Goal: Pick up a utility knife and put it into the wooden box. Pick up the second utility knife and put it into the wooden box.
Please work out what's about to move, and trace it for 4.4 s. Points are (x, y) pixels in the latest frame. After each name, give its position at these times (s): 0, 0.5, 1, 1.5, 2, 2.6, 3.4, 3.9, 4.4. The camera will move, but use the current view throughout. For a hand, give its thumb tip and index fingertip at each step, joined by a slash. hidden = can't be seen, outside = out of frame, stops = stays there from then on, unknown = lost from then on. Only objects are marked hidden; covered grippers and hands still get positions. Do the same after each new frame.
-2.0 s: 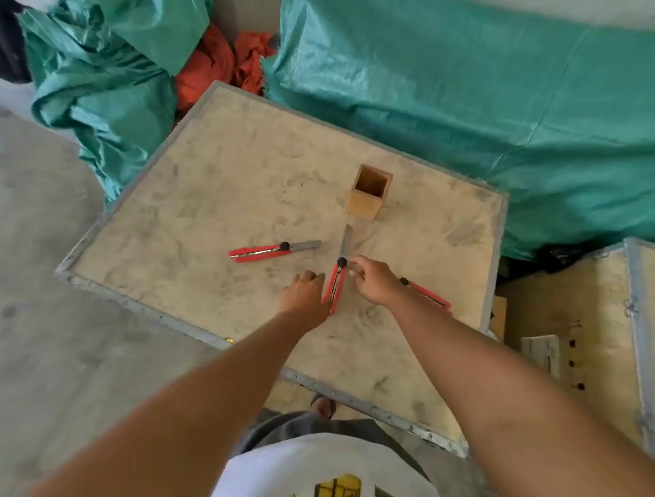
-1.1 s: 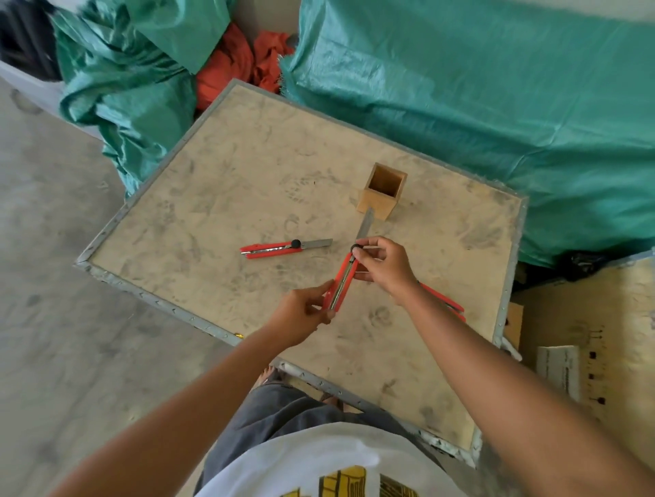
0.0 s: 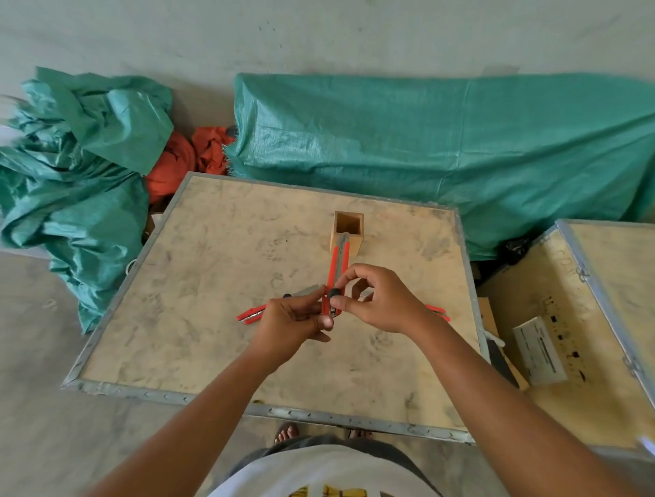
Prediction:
red utility knife: (337, 275) (350, 253) (369, 218) (364, 208) (354, 221) stops
red utility knife: (261, 310) (261, 310) (261, 310) (261, 310) (261, 310) (280, 283) (270, 299) (332, 274) (386, 245)
left hand: (330, 322)/(330, 291) (346, 302)/(345, 270) (360, 252)/(358, 225) (347, 235)/(336, 218) (344, 235)/(331, 218) (269, 298)/(262, 284) (268, 327)/(265, 311) (320, 316)/(322, 291) (369, 292)/(359, 261)
right hand: (332, 297)/(335, 285) (348, 281)/(349, 270) (376, 218)/(373, 209) (368, 208)/(369, 202) (364, 217)/(361, 209) (311, 286)/(308, 278) (298, 293)/(301, 289) (345, 260)/(345, 253) (374, 273)/(363, 259)

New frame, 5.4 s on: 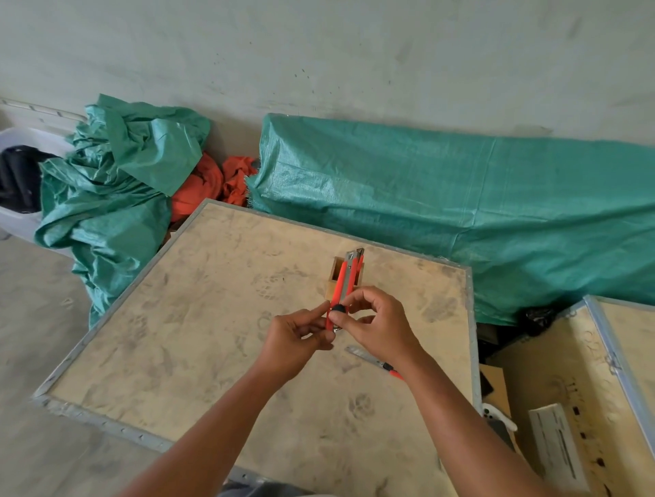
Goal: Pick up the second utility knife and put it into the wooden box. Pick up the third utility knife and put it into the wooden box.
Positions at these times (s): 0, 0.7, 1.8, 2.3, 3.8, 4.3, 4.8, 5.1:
red utility knife: (342, 290) (355, 249) (344, 266) stops
red utility knife: (387, 367) (387, 367) (387, 367) (387, 367) (366, 307) (360, 300) (362, 292) (362, 292)
left hand: (330, 337)/(331, 305) (346, 278)/(331, 248) (344, 285)/(342, 267) (367, 322)/(364, 308) (351, 357)/(353, 325) (344, 346)/(349, 316) (349, 338)/(351, 310) (351, 339)/(352, 309)
right hand: (334, 313)/(343, 305) (358, 257)/(355, 243) (357, 270)/(354, 258) (394, 326)/(390, 318) (368, 293)/(370, 278) (365, 303)/(359, 290) (361, 318)/(356, 305) (360, 319)/(358, 302)

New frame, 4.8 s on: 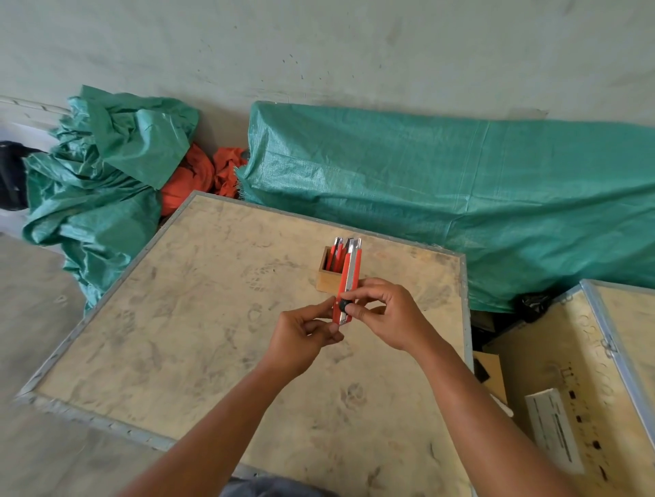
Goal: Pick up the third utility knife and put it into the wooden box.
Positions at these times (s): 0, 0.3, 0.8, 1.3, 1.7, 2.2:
red utility knife: (348, 280) (348, 280) (348, 277) (350, 264) (355, 240) (348, 252)
left hand: (335, 328)/(337, 299) (337, 329)/(337, 298) (335, 324)/(339, 298) (330, 299)/(336, 276) (338, 269)/(324, 242) (341, 271)/(336, 250)
right hand: (347, 307)/(342, 294) (346, 308)/(344, 291) (339, 301)/(352, 296) (355, 271)/(354, 257) (357, 246)/(357, 233) (351, 266)/(349, 251)

